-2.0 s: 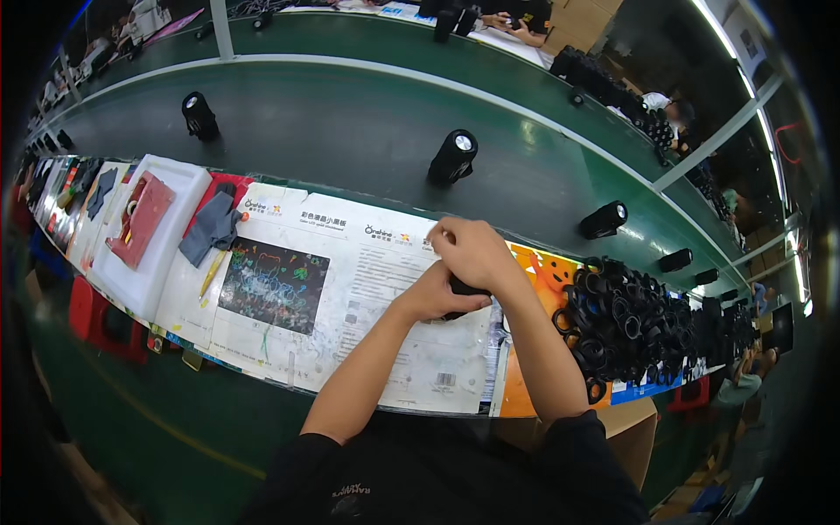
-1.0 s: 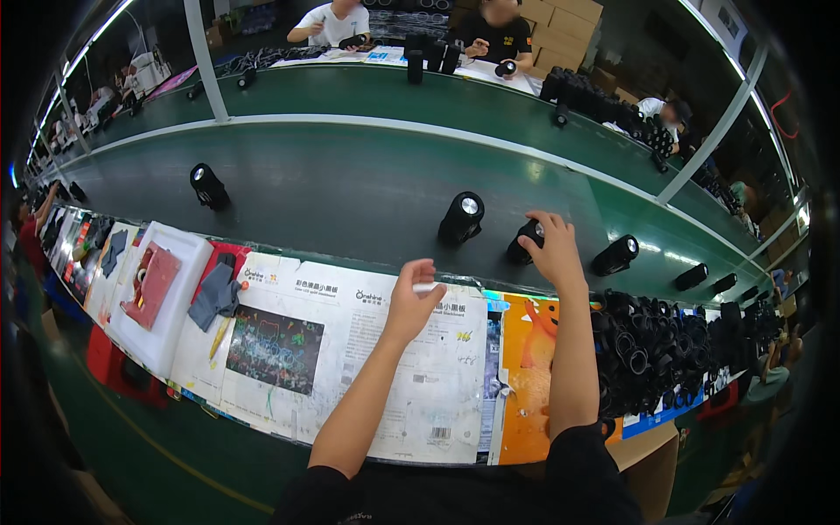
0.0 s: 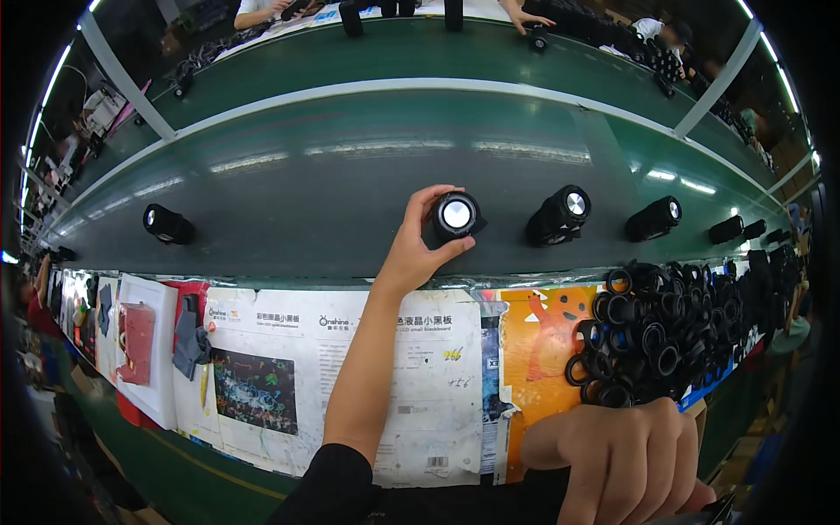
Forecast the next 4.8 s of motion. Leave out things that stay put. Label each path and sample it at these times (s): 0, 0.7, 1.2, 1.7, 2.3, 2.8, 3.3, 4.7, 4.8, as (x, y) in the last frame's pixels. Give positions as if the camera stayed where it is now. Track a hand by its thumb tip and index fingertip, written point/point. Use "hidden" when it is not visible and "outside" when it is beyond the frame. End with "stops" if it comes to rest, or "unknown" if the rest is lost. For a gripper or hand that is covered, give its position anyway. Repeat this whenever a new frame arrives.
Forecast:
black cylindrical speaker: (450, 220) (410, 341) (396, 341) (418, 342) (412, 339) (425, 341) (449, 355) (468, 360) (466, 362)
black plastic ring: hidden hidden hidden hidden hidden hidden (578, 314) (484, 354) (483, 356)
left hand: (474, 243)/(450, 190) (379, 338)/(404, 291) (365, 346)/(395, 291) (406, 344)/(422, 302) (397, 337)/(417, 300) (417, 347)/(437, 306) (467, 368)/(452, 310) (474, 368)/(481, 315) (474, 371)/(482, 317)
right hand: (723, 502)/outside (419, 385)/(444, 326) (404, 384)/(424, 331) (418, 383)/(432, 343) (409, 380)/(429, 339) (431, 379)/(448, 341) (569, 331)/(580, 318) (494, 377)/(477, 358) (495, 378)/(469, 365)

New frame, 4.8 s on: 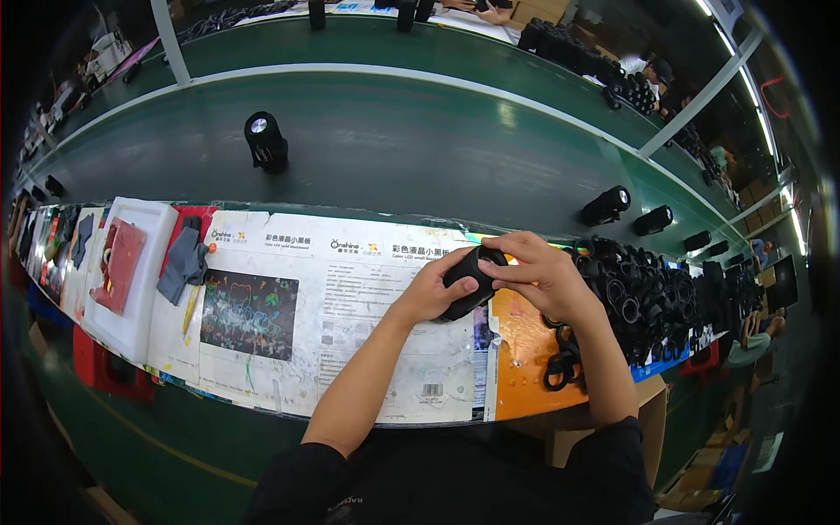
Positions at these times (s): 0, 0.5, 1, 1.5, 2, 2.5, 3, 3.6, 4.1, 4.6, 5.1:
black cylindrical speaker: (467, 282) (470, 283) (462, 292) (439, 272) (460, 285) (446, 303) (416, 311) (426, 316) (447, 323) (423, 316) (428, 319)
black plastic ring: (491, 260) (488, 267) (459, 247) (433, 230) (424, 247) (407, 266) (391, 269) (421, 283) (446, 297) (416, 270) (437, 268)
left hand: (478, 283)/(480, 251) (485, 286)/(483, 248) (487, 302)/(484, 272) (409, 226)/(447, 230) (451, 253)/(441, 227) (430, 272)/(419, 246) (421, 286)/(405, 255) (443, 319)/(424, 260) (463, 341)/(434, 277) (417, 320)/(382, 265) (432, 323)/(391, 270)
right hand: (499, 285)/(481, 265) (499, 290)/(478, 274) (436, 233)/(443, 244) (490, 232)/(475, 226) (455, 310)/(469, 273) (478, 297)/(463, 288) (458, 282)/(424, 305) (432, 301)/(389, 336) (437, 313)/(407, 344) (439, 311)/(398, 321) (449, 308)/(408, 303)

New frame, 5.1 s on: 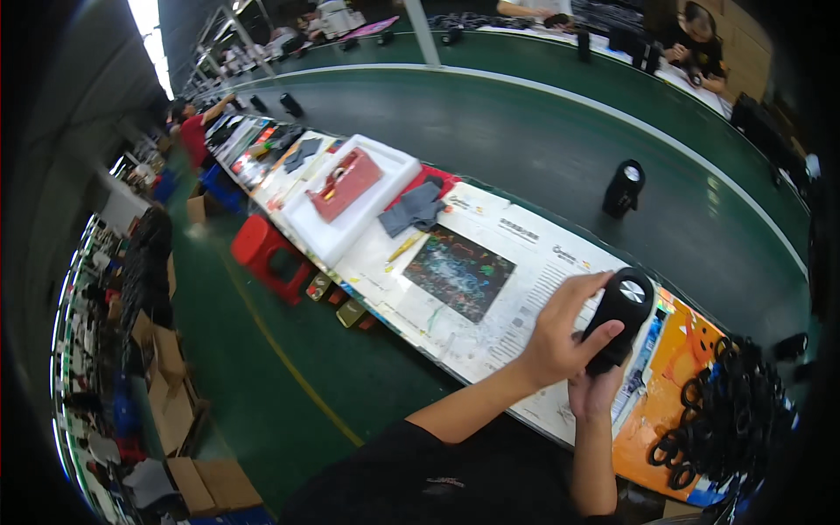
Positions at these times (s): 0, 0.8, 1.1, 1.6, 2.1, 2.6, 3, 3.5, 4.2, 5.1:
black cylindrical speaker: (618, 319) (640, 309) (634, 310) (630, 303) (632, 307) (724, 252) (712, 247) (715, 257) stops
black cylindrical speaker: (623, 188) (623, 188) (623, 188) (623, 188) (623, 188) (623, 188) (623, 188) (659, 213) (323, 190) (408, 242)
black plastic ring: (633, 290) (611, 293) (603, 281) (592, 267) (600, 276) hidden hidden hidden hidden hidden
left hand: (617, 325)/(607, 271) (614, 328)/(606, 270) (610, 309)/(598, 266) (591, 281)/(588, 270) (592, 287)/(596, 284) (580, 298)/(585, 293) (578, 299)/(584, 294) (565, 267)/(562, 242) (347, 183)/(312, 167) (381, 234)/(419, 219)
right hand: (622, 334)/(594, 316) (622, 335)/(601, 309) (622, 338)/(599, 316) (634, 323)/(617, 321) (638, 328)/(623, 333) (710, 253)/(722, 227) (705, 242)/(716, 216) (663, 228)/(673, 201) (456, 271)/(455, 260) (441, 299)/(466, 239)

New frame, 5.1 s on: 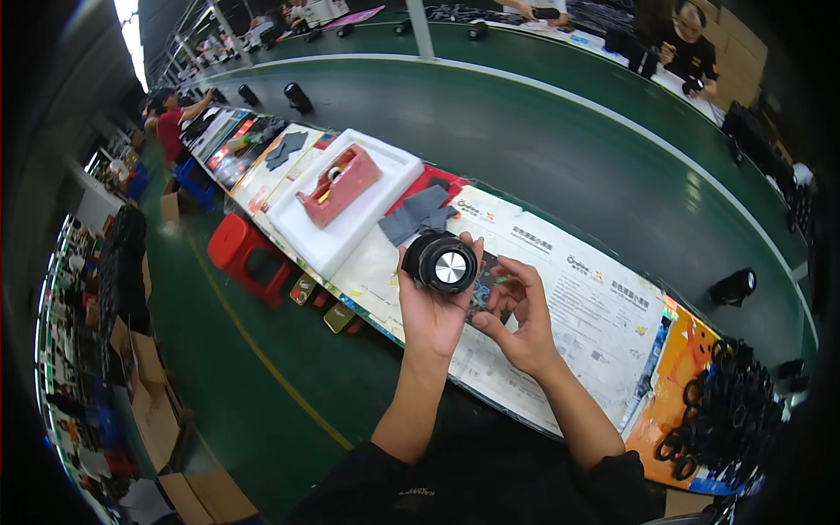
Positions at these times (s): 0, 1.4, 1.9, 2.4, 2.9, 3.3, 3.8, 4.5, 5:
black cylindrical speaker: (440, 262) (640, 339) (624, 380) (638, 371) (683, 332) (720, 322) (696, 307) (701, 315) (702, 319)
left hand: (402, 249)/(446, 234) (592, 369)/(580, 256) (597, 425)/(616, 318) (606, 399)/(622, 305) (623, 302)/(625, 258) (665, 303)/(664, 282) (638, 293)/(655, 279) (654, 302)/(659, 293) (656, 305)/(658, 295)
right hand: (473, 323)/(499, 258) (618, 323)/(573, 321) (604, 344)/(564, 330) (591, 343)/(563, 322) (618, 352)/(606, 324) (623, 348)/(649, 326) (612, 352)/(649, 325) (616, 351)/(643, 331) (617, 350)/(642, 333)

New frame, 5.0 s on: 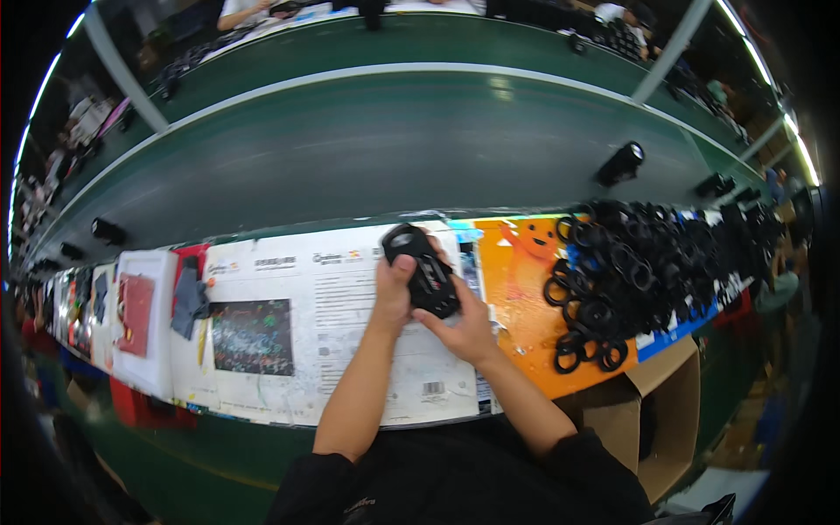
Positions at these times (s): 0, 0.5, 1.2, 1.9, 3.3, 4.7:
black cylindrical speaker: (421, 270) (424, 275) (430, 275) (421, 272) (421, 274) (439, 282)
black plastic ring: hidden (564, 270) (512, 246) (497, 255) (477, 267) (478, 246)
left hand: (407, 258)/(425, 234) (428, 271)/(432, 235) (433, 271)/(437, 235) (413, 255)/(429, 233) (392, 250)/(425, 234) (456, 289)/(449, 249)
right hand: (418, 313)/(441, 276) (563, 266)/(569, 255) (515, 241)/(520, 227) (503, 265)/(509, 249) (430, 322)/(455, 277) (494, 257)/(487, 250)

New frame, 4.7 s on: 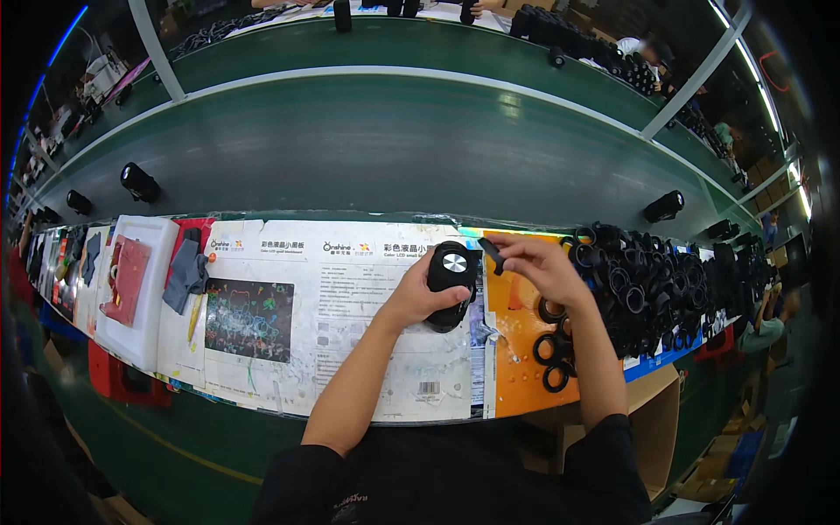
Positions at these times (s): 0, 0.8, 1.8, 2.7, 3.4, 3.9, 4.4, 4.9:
black cylindrical speaker: (449, 285) (456, 287) (457, 305) (421, 279) (406, 274) (405, 266) (411, 270) (419, 266)
black plastic ring: (491, 255) (463, 267) hidden (406, 243) (388, 239) (380, 238) (387, 243) (395, 236)
left hand: (466, 293)/(461, 254) (481, 302)/(476, 257) (485, 311)/(484, 284) (404, 246)/(422, 232) (399, 243)/(402, 226) (391, 234)/(390, 218) (397, 239)/(401, 222) (399, 243)/(406, 212)
right hand: (504, 267)/(498, 259) (500, 280)/(462, 270) (426, 260)/(424, 262) outside (441, 259)/(441, 236) (403, 301)/(431, 243) (409, 302)/(429, 252) (417, 299)/(438, 251)

